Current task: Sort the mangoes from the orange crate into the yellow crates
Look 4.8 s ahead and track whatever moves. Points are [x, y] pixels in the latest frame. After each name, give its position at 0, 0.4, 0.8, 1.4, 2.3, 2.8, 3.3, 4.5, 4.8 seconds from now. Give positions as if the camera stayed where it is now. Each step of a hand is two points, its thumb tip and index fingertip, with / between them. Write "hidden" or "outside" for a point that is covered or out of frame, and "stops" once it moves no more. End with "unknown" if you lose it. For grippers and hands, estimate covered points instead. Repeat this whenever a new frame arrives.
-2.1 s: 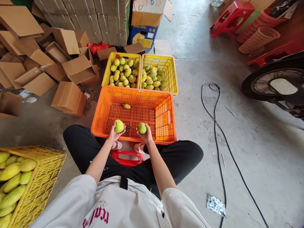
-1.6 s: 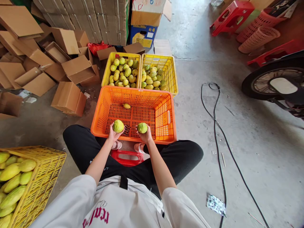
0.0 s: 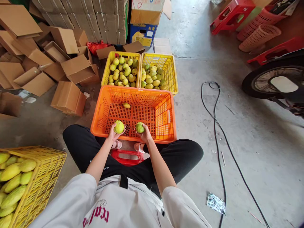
left hand: [116, 123]/[121, 122] [115, 122]/[121, 121] [116, 121]/[121, 121] [117, 121]/[123, 121] [121, 121]/[127, 123] [121, 121]/[124, 121] stops

